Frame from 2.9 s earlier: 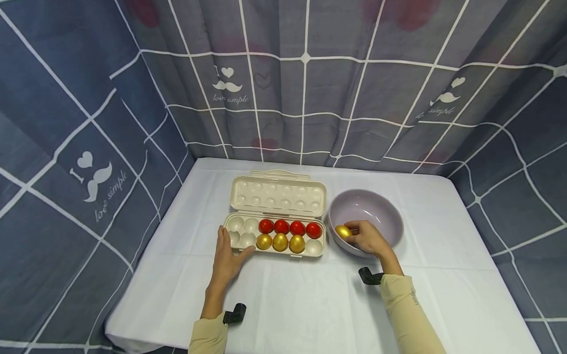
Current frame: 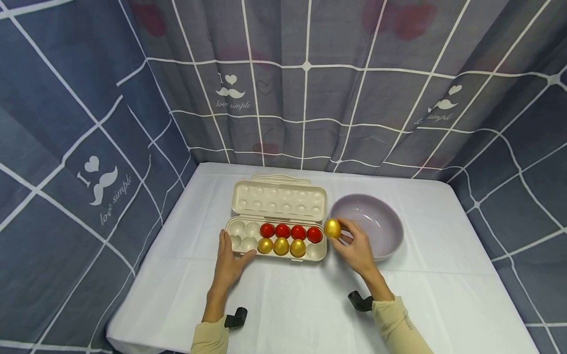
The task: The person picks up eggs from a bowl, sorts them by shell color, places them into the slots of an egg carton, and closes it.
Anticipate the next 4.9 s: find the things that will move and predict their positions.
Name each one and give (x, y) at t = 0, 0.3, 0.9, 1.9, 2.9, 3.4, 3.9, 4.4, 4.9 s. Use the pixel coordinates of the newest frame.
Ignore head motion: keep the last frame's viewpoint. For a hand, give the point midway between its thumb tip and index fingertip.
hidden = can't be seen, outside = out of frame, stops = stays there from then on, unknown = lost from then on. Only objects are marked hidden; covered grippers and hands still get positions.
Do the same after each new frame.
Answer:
golden egg: (332, 229) (325, 233) (316, 244) (313, 249) (314, 250) (314, 250) (314, 250) (314, 250) hidden
cream plastic egg carton with hinged lid: (278, 218) (278, 218) (278, 218) (278, 218) (278, 218) (278, 218) (278, 218) (273, 235) (273, 237)
right hand: (332, 231) (323, 236) (314, 246) (310, 251) (316, 206) (319, 193) (321, 194) (310, 229) (296, 250)

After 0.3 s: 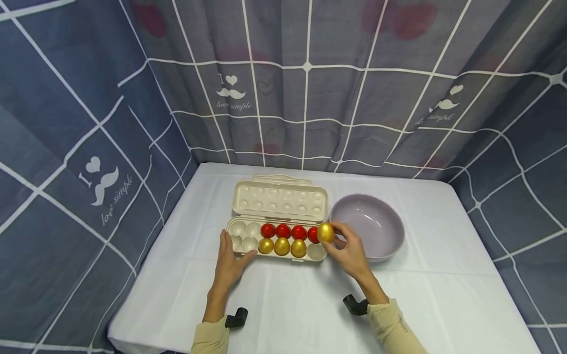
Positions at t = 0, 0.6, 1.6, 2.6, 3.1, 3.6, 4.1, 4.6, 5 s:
golden egg: (325, 233) (317, 244) (313, 249) (314, 250) (314, 250) (314, 250) (314, 250) hidden hidden
cream plastic egg carton with hinged lid: (279, 218) (279, 218) (279, 218) (279, 218) (278, 218) (278, 218) (273, 235) stops
right hand: (324, 236) (315, 246) (311, 252) (317, 206) (319, 193) (322, 194) (310, 229) (296, 251) (297, 254)

